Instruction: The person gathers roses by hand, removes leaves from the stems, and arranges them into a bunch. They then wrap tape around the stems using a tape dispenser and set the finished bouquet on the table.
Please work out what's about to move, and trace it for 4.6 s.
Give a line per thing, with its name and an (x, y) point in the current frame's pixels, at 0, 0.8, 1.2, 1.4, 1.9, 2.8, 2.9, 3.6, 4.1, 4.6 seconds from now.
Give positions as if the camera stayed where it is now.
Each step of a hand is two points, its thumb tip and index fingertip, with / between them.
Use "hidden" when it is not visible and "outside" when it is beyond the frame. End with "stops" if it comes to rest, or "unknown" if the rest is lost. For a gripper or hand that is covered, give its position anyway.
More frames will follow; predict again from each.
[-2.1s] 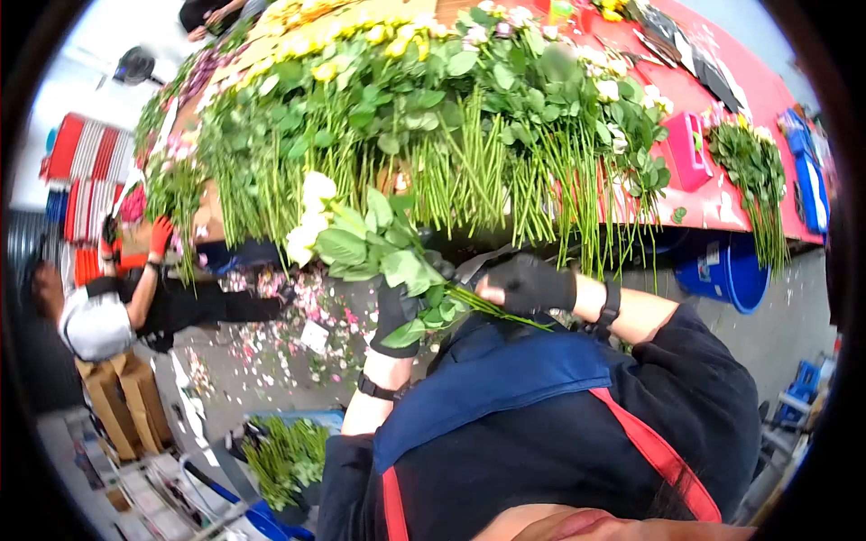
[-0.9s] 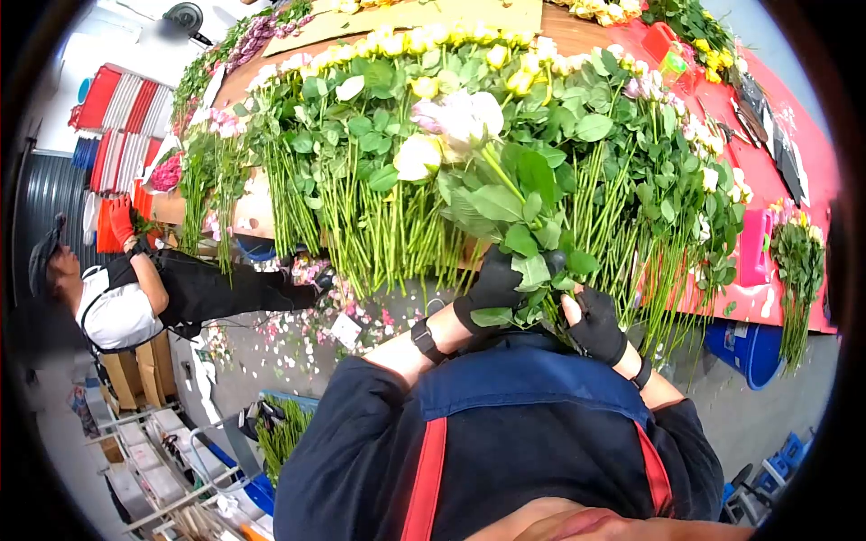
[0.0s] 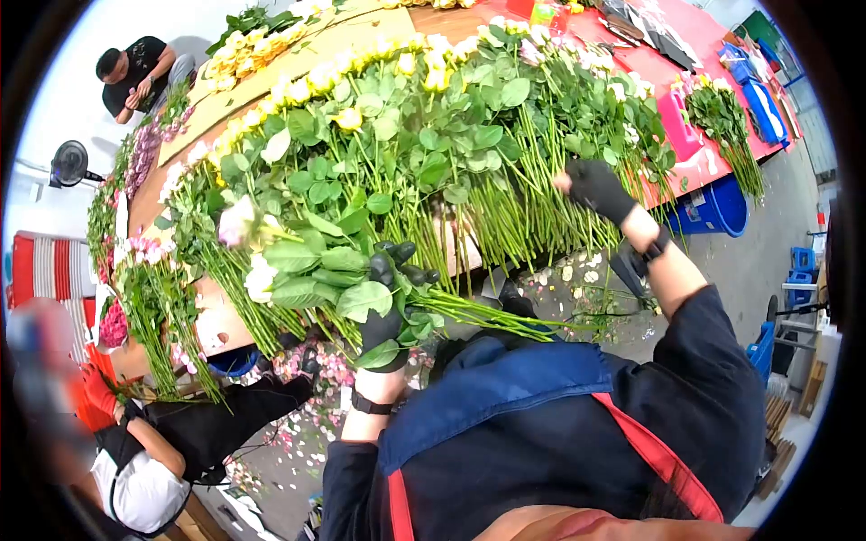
mixed rose bouquet: (345, 277) (391, 234) (327, 316) (301, 337) (275, 364) (305, 332) (296, 342) (232, 409) (228, 400) (235, 384)
left hand: (370, 272)/(383, 261) (431, 245)/(448, 228) (359, 330)/(371, 299) (332, 341)/(340, 312) (298, 378)/(308, 356) (344, 351)/(361, 337) (345, 357)/(366, 343) (242, 411)/(244, 396) (238, 406)/(240, 395) (238, 387)/(254, 382)
right hand: (551, 185)/(564, 188) (509, 239)/(499, 226) (423, 332)/(436, 324) (407, 258)/(431, 264) (420, 228)/(429, 226) (380, 375)/(372, 367) (373, 388)/(362, 381) (229, 382)/(248, 368) (234, 260)/(243, 260) (289, 405)/(297, 397)

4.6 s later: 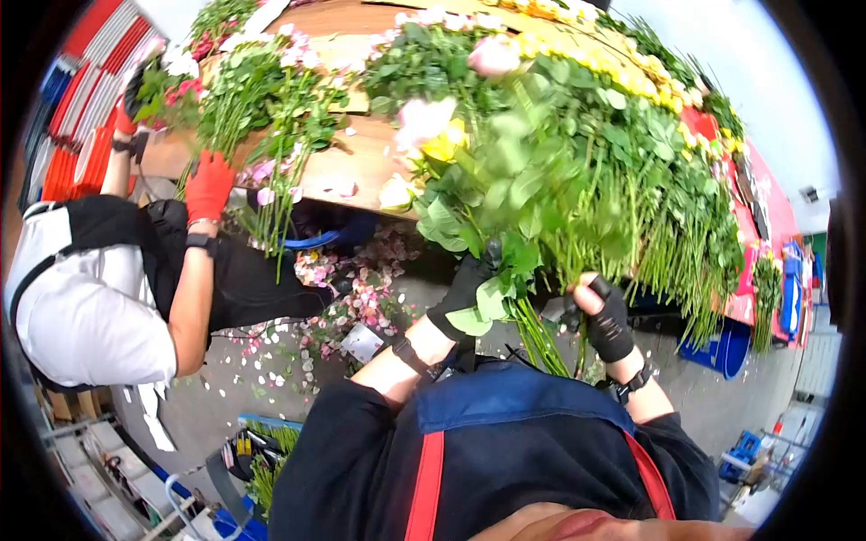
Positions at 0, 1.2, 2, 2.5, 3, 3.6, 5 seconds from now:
mixed rose bouquet: (474, 237) (725, 352) (735, 284) (748, 300) (742, 297) (746, 312) (763, 282)
left hand: (489, 242)/(514, 249) (736, 388)/(733, 383) (756, 314)/(753, 307) (772, 309)/(765, 306) (765, 311)/(764, 305) (769, 322)/(767, 314) (755, 313)/(754, 307)
right hand: (578, 291)/(571, 288) (705, 410)/(708, 405) (765, 303)/(764, 298) (761, 310)/(760, 307) (757, 306)/(755, 304) (771, 325)/(769, 320) (773, 312)/(772, 310)

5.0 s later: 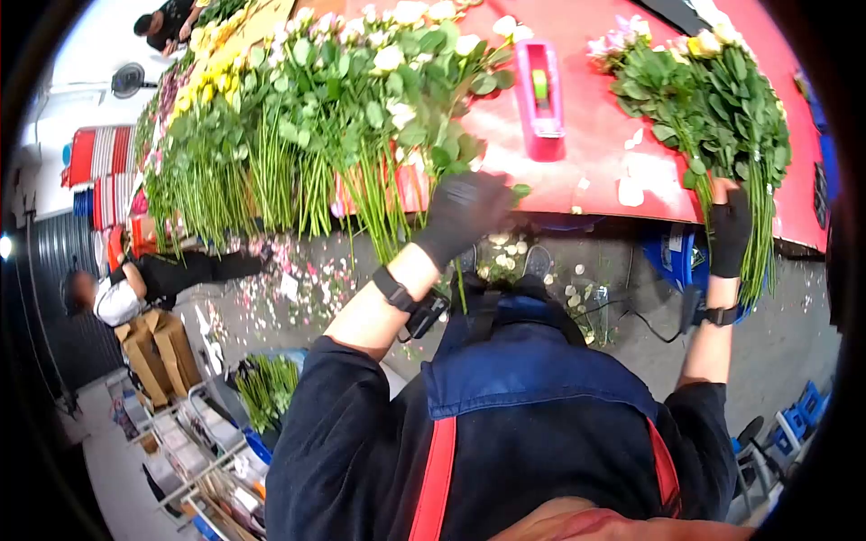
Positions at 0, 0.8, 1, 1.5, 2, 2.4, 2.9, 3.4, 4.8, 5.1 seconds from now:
mixed rose bouquet: hidden (391, 124) (355, 147) (295, 188) (253, 217) (264, 223) (258, 227) (269, 203) (275, 245) (255, 261)
left hand: (509, 198)/(506, 183) (370, 156)/(393, 151) (370, 181)/(377, 174) (309, 213)/(316, 213) (261, 227)/(271, 212) (265, 236)/(276, 222) (270, 231)/(276, 225) (283, 207)/(294, 209) (287, 270)/(296, 244) (261, 265)/(265, 248)
right hand: (714, 186)/(717, 180) (434, 219)/(439, 211) (412, 225)/(420, 225) (435, 112)/(446, 115) (311, 244)/(303, 238) (312, 275)/(317, 269) (402, 139)/(413, 140) (459, 141)/(472, 138) (340, 297)/(339, 289) (358, 216)/(367, 216)

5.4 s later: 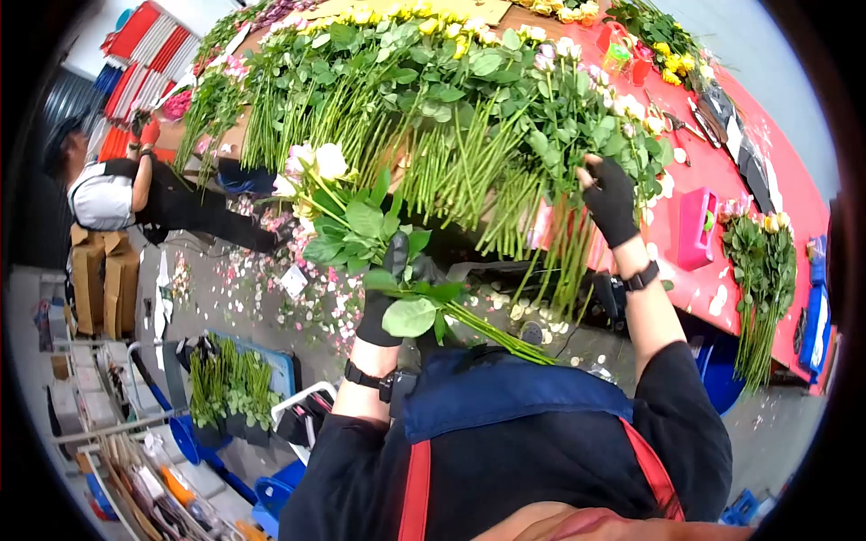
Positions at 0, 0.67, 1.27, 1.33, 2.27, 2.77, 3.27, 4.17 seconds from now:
mixed rose bouquet: (372, 250) (244, 226) (267, 157) (278, 148) (308, 126) (282, 123) (259, 144) (230, 158)
left hand: (394, 241)/(412, 239) (247, 238)/(260, 234) (281, 155)/(296, 152) (291, 150)/(304, 143) (314, 125)/(325, 121) (262, 143)/(282, 131) (259, 167)/(271, 155) (234, 157)/(242, 158)
right hand: (578, 173)/(586, 160) (499, 119)/(516, 123) (513, 121)/(516, 136) (495, 133)/(497, 141) (442, 151)/(453, 173) (303, 179)/(311, 178) (267, 187)/(266, 180) (346, 91)/(353, 96)

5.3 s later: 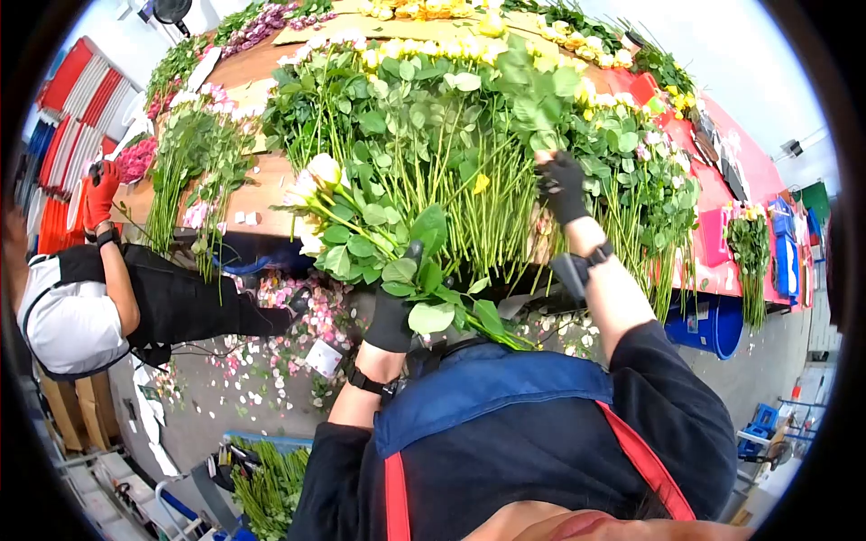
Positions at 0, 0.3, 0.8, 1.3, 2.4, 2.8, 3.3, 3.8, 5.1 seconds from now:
mixed rose bouquet: (392, 260) (360, 265) (330, 258) (290, 283) (270, 299) (274, 280) (306, 268) (443, 280) (714, 285)
left hand: (413, 257)/(421, 252) (384, 267)/(393, 262) (344, 269)/(356, 256) (311, 309)/(331, 298) (287, 309)/(298, 291) (289, 299)/(306, 282) (317, 284)/(329, 270) (463, 283)/(487, 279) (725, 300)/(721, 291)
right hand: (539, 151)/(539, 160) (498, 151)/(505, 152) (417, 259)/(422, 246) (361, 331)/(361, 321) (347, 104)/(361, 103) (345, 140)/(358, 131) (362, 229)/(372, 206) (509, 368)/(534, 324) (751, 290)/(750, 289)

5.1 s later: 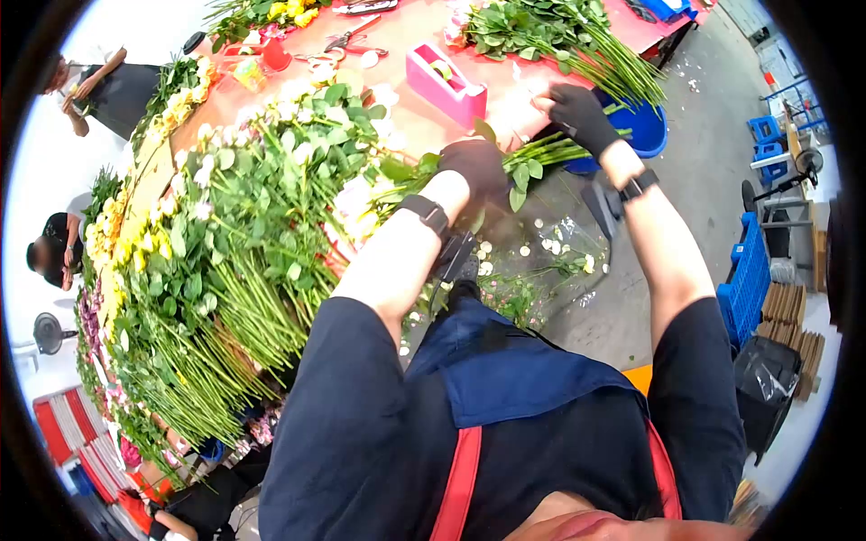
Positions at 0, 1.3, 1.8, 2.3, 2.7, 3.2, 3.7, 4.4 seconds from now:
mixed rose bouquet: (453, 183) (486, 94) (512, 85) (555, 106) (552, 92) (544, 61) outside outside
left hand: (499, 180)/(485, 170) (502, 108)/(474, 116) (514, 118)/(490, 136) (560, 134)/(539, 152) (554, 121)/(532, 141) (529, 109)/(502, 110) (593, 16)/outside (469, 190)/(453, 180)
right hand: (546, 108)/(542, 107) (499, 117)/(495, 117) (531, 75)/(515, 76) (522, 116)/(520, 108) (528, 93)/(506, 64) (560, 83)/(546, 92) (613, 59)/(610, 43) (472, 120)/(470, 118)

